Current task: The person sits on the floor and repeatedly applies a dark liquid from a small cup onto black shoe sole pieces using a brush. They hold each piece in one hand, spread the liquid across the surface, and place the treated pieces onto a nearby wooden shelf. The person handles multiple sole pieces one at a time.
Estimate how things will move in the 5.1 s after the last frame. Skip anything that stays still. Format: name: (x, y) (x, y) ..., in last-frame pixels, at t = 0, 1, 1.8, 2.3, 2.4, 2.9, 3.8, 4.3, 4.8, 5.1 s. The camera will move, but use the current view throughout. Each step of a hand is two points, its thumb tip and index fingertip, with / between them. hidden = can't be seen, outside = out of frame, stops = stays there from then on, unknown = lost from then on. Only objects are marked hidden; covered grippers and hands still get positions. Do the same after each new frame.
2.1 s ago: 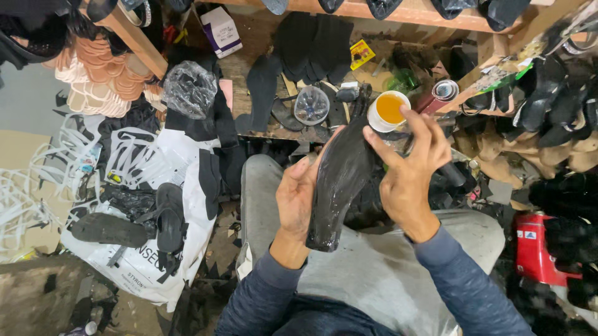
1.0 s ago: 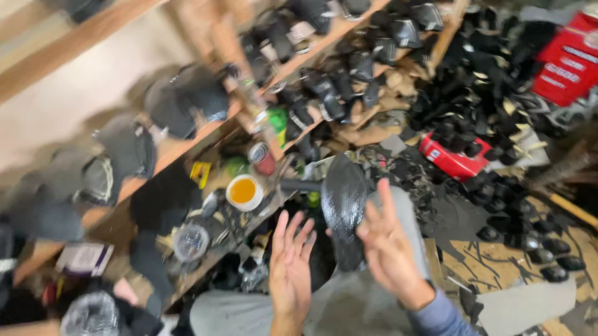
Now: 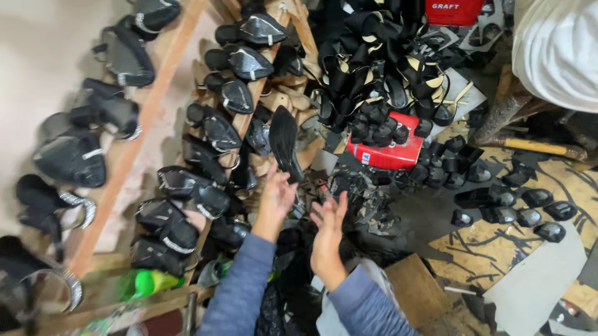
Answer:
black pointed shoe sole: (284, 142) (284, 95) hidden hidden hidden hidden hidden hidden hidden hidden
left hand: (287, 175)/(282, 156) (278, 92)/(281, 88) (281, 98)/(280, 95) (277, 237)/(275, 220) (278, 288)/(273, 266) outside outside outside outside outside
right hand: (330, 205)/(344, 191) (344, 210)/(352, 195) (338, 205)/(348, 191) (312, 200)/(325, 181) (299, 207)/(312, 182) outside outside (205, 328)/(180, 334) outside outside

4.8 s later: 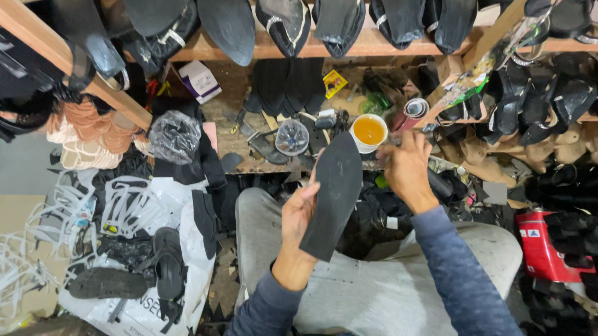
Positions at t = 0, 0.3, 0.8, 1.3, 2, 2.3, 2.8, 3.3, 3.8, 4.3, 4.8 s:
black pointed shoe sole: (334, 194) (341, 181) (346, 176) (338, 167) (326, 162) (302, 217) (312, 226) (312, 223) (297, 203) (297, 197) (309, 174)
left hand: (314, 185)/(330, 153) (322, 178)/(331, 136) (321, 172)/(332, 127) (318, 168)/(335, 143) (292, 155)/(316, 136) (289, 158)/(307, 145) (290, 196)/(340, 161) (292, 197)/(336, 158) (278, 178)/(303, 151) (280, 186)/(304, 159) (287, 168)/(315, 131)
right hand: (393, 157)/(380, 142) (381, 210)/(372, 172) (372, 226)/(360, 192) (376, 217)/(344, 189) (352, 257)/(333, 223) (348, 245)/(350, 171) (380, 198)/(368, 171) (372, 213)/(344, 194) (372, 199)/(356, 180) (388, 150)/(377, 135) (349, 235)/(327, 202)

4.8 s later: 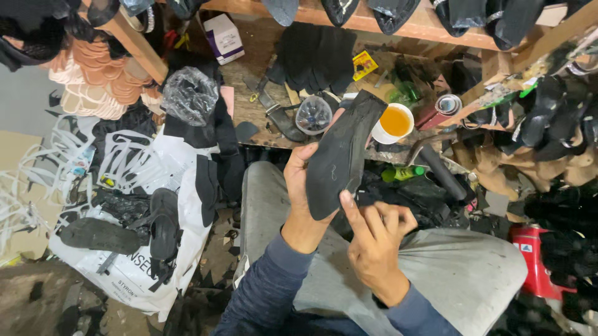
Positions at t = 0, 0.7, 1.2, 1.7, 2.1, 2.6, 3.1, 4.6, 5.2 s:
black pointed shoe sole: (341, 156) (328, 158) (335, 204) (338, 203) (340, 203) (334, 189) (336, 205) (509, 258) (492, 188)
left hand: (311, 147)/(344, 113) (296, 145)/(321, 106) (306, 176)/(352, 149) (300, 181)/(353, 151) (303, 189)/(344, 158) (300, 183)/(330, 151) (293, 163)/(343, 145) (412, 244)/(427, 224) (428, 195)/(428, 169)
right hand: (362, 224)/(347, 188) (347, 242)/(342, 207) (395, 185)/(401, 133) (414, 180)/(393, 160) (394, 183)/(372, 167) (363, 217)/(335, 206) (372, 208)/(335, 190) (566, 218)/(579, 213) (536, 206)/(552, 209)

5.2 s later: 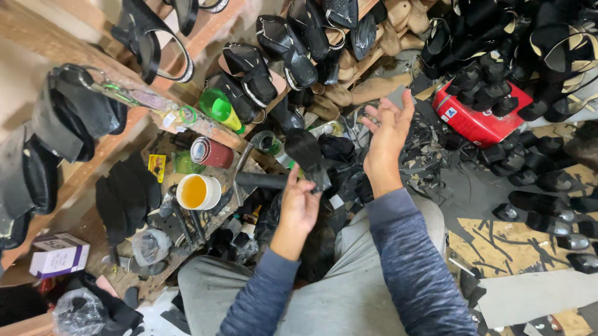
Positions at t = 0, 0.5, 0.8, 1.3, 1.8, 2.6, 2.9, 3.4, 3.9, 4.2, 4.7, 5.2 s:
black pointed shoe sole: (306, 159) (319, 136) (350, 124) (340, 100) (341, 101) (336, 98) stops
left hand: (312, 184)/(301, 159) (325, 157)/(315, 139) (340, 139)/(342, 121) (327, 114)/(330, 105) (328, 115)/(329, 104) (318, 127)/(311, 117) (315, 118)/(310, 112) (289, 206)/(302, 184) (188, 296)/(189, 279) (157, 245)/(152, 233) (170, 175)/(144, 162) (149, 187)/(123, 179)
right hand: (385, 110)/(407, 92) (396, 111)/(415, 97) (408, 117)/(426, 105) (386, 118)/(402, 104) (380, 117)/(394, 102) (376, 117)/(388, 101) (373, 111)/(384, 98) (358, 105)/(370, 90) (320, 113)/(329, 87) (301, 180)/(300, 155) (306, 214)/(308, 187) (300, 217)/(303, 188)

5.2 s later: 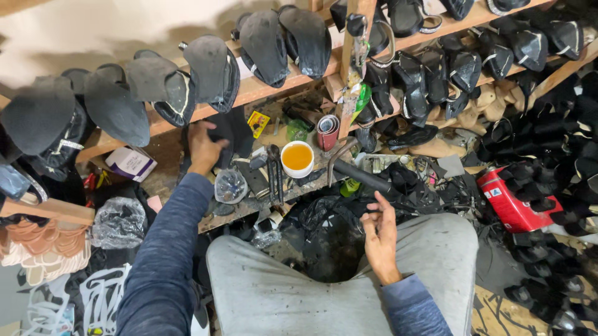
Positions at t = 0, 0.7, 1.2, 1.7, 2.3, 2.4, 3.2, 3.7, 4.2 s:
black shoe sole marked X: (221, 138) (226, 272) (231, 290) (233, 288) (284, 253) (287, 234) (231, 184) hidden hidden
left hand: (228, 137)/(213, 120) (204, 267)/(221, 243) (215, 285)/(223, 261) (218, 284)/(225, 260) (262, 246)/(289, 222) (266, 230)/(294, 205) (203, 181)/(223, 162) (223, 321)/(221, 313) (252, 326)/(250, 317)
right hand: (364, 218)/(378, 194) (338, 220)/(343, 197) (326, 221)/(328, 199) (328, 222)/(330, 200) (334, 218)/(334, 198) (335, 218)/(336, 197) (341, 213)/(341, 195) (348, 210)/(347, 189) (229, 276)/(219, 247)

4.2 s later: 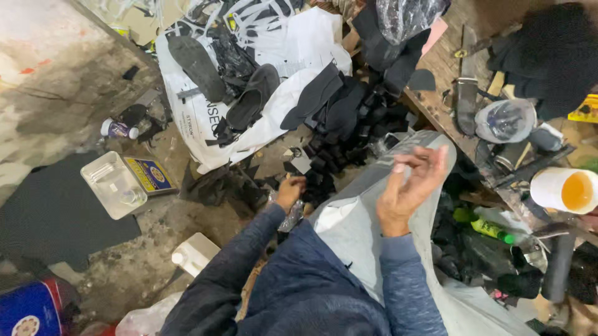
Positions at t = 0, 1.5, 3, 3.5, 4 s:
black shoe sole marked X: hidden (439, 167) (539, 186) (499, 214) (511, 245)
left hand: (305, 176)/(310, 171) (412, 136)/(465, 144) (526, 159)/(586, 137) (519, 179)/(554, 170) (509, 212)/(578, 217)
right hand: (399, 166)/(442, 150) (545, 202)/(565, 178) (485, 258)/(505, 225) (515, 276)/outside (577, 280)/outside

